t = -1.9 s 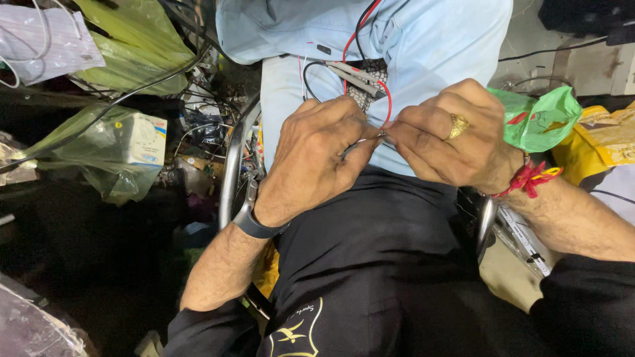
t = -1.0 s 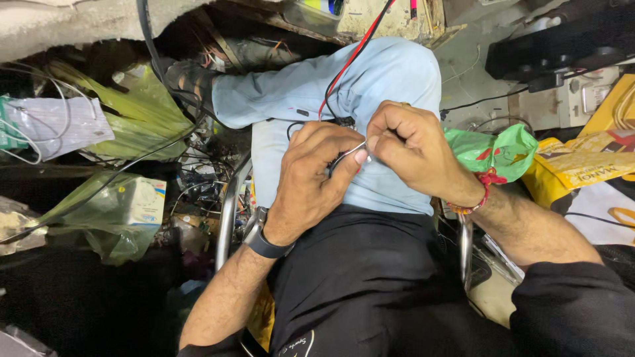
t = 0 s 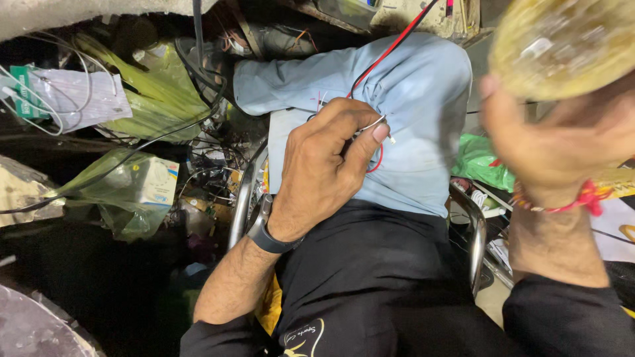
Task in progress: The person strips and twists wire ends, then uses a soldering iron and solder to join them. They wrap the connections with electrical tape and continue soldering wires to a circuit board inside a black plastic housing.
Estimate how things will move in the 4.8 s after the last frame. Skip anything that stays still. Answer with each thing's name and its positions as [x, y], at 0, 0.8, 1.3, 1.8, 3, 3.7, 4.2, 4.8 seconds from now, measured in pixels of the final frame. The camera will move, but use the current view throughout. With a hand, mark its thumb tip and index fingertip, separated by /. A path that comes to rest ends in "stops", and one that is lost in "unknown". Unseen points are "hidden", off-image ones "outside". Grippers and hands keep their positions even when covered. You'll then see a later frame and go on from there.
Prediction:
thin black cable with white connector: [355, 134] [363, 146] [352, 140] [353, 128] [372, 94] [376, 89] [376, 89] [371, 95]
round yellow flux tin: [563, 45] [414, 131] [537, 52] hidden hidden hidden hidden hidden
yellow soldering iron: hidden hidden hidden hidden [501, 189] [497, 179] [505, 177] [534, 171]
left hand: [384, 130]/[377, 124] [381, 136]/[370, 137] [380, 137]/[372, 131] [379, 126]/[377, 114] [381, 100]/[371, 89] [379, 94]/[372, 90] [381, 96]/[372, 90] [383, 96]/[376, 96]
right hand: [467, 111]/[560, 51] [408, 150]/[418, 135] [490, 89]/[574, 39] unknown

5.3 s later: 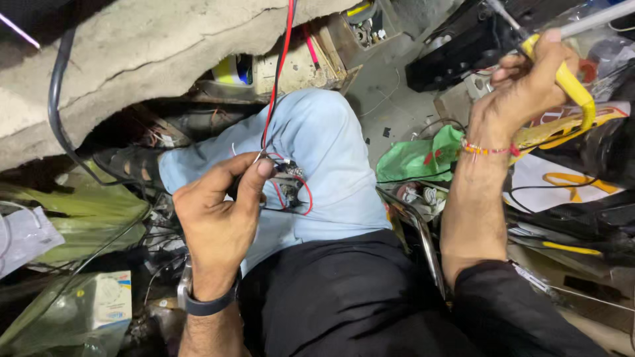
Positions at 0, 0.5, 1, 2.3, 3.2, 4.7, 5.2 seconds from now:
thin black cable with white connector: [254, 162] [254, 155] [266, 164] [272, 182] [271, 182] [279, 186] [268, 177]
left hand: [267, 160]/[260, 153] [257, 158]/[260, 145] [265, 167]/[264, 170] [274, 191]/[267, 180] [273, 188]/[266, 182] [264, 201]/[272, 172] [270, 175]/[264, 174]
right hand: [567, 31]/[551, 41] outside/[421, 2] [281, 160]/[284, 145] [300, 177]/[290, 160] [287, 178]/[284, 171] [301, 172]/[296, 171] unknown

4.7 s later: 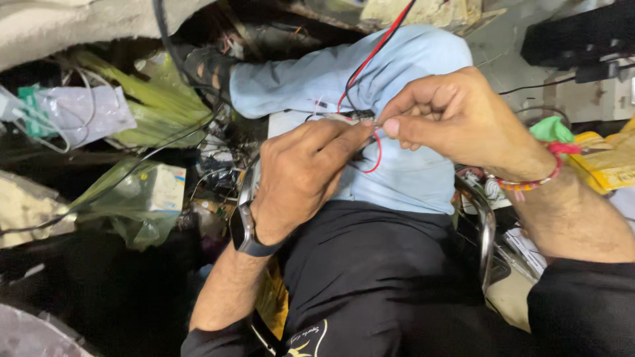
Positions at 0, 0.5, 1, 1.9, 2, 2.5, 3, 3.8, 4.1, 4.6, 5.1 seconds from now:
thin black cable with white connector: [365, 139] [358, 125] [363, 109] [365, 123] [364, 123] [371, 125] [361, 124] [368, 131] stops
roll of black electrical tape: hidden hidden hidden [390, 137] [387, 137] [389, 137] [372, 135] [376, 130] [378, 131] [384, 140] [384, 145]
left hand: [346, 151]/[368, 122] [362, 124]/[356, 121] [362, 115]/[362, 106] [366, 130]/[365, 116] [366, 129]/[368, 118] [376, 143]/[375, 118] [354, 129]/[355, 126] [358, 137]/[350, 113] [361, 134]/[358, 131] [363, 132]/[362, 134] [362, 139]/[354, 131]

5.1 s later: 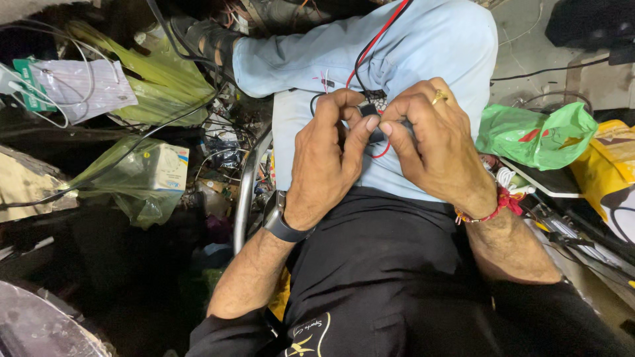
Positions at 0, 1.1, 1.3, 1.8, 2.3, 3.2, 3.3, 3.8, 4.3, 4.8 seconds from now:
thin black cable with white connector: [375, 114] [374, 132] [376, 135] [338, 147] [334, 162] [290, 155] [288, 154] [345, 140] [340, 135] [346, 125]
roll of black electrical tape: [395, 127] [374, 114] [381, 108] [371, 137] [390, 153] [392, 142] [391, 139] [380, 131] [370, 111] [369, 108]
left hand: [371, 120]/[362, 111] [375, 150]/[376, 131] [375, 152]/[378, 136] [356, 140]/[352, 116] [366, 160]/[365, 150] [355, 150]/[346, 150] [355, 147]/[345, 148] [341, 140]/[339, 131] [356, 143]/[343, 125] [343, 113]/[334, 113]
right hand: [382, 124]/[393, 117] [377, 103]/[383, 81] [388, 94]/[391, 71] [374, 175]/[384, 120] [391, 182]/[392, 159] [365, 146]/[392, 152] [367, 145]/[395, 152] [355, 139]/[373, 142] [351, 135]/[364, 124] [353, 130]/[371, 129]

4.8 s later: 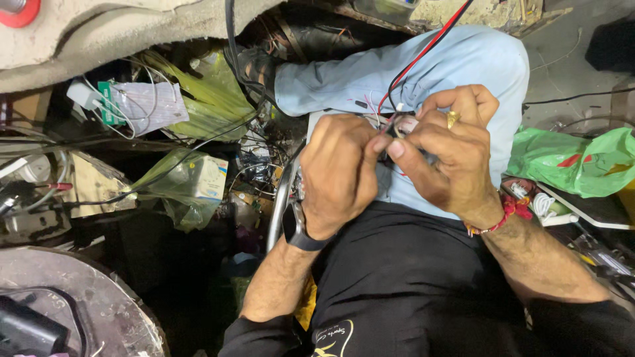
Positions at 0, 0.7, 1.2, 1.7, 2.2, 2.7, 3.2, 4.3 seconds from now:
thin black cable with white connector: [383, 144] [363, 131] [375, 157] [353, 159] [380, 70] [386, 63] [354, 118] [271, 113]
roll of black electrical tape: [405, 129] [408, 131] [398, 106] [416, 76] [419, 47] [434, 55] [421, 28] hidden
left hand: [381, 133]/[374, 133] [373, 133]/[361, 129] [371, 116]/[367, 114] [381, 95]/[368, 84] [373, 57]/[378, 50] [399, 67]/[383, 38] [384, 57]/[379, 52] [270, 117]/[281, 128]
right hand: [389, 149]/[405, 148] [382, 143]/[402, 143] [377, 125]/[392, 121] [384, 98]/[404, 89] [386, 75]/[402, 51] [395, 69]/[403, 27] [391, 64]/[421, 28] [314, 143]/[319, 138]

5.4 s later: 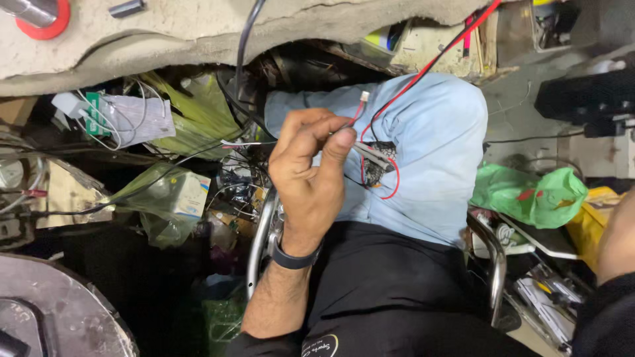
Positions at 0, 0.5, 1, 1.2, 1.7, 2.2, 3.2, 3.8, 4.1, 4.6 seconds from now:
thin black cable with white connector: [319, 145] [367, 141] [371, 143] [315, 144] [318, 165] [355, 130] [376, 191] [379, 194] [378, 189] [370, 184]
left hand: [348, 134]/[343, 127] [370, 146]/[367, 144] [365, 133]/[360, 126] [285, 122]/[302, 124] [216, 147]/[238, 135] [248, 143]/[226, 118] [388, 197]/[386, 192] [385, 195]/[381, 192] [378, 193]/[377, 187] [373, 189]/[372, 185]
right hand: [559, 36]/outside [397, 138]/[399, 127] [386, 132]/[398, 112] [368, 200]/[373, 199] [327, 215]/[314, 204] [370, 147]/[361, 157] [401, 174]/[393, 164] [401, 191]/[427, 160] [397, 186]/[424, 148] [393, 181]/[421, 145]

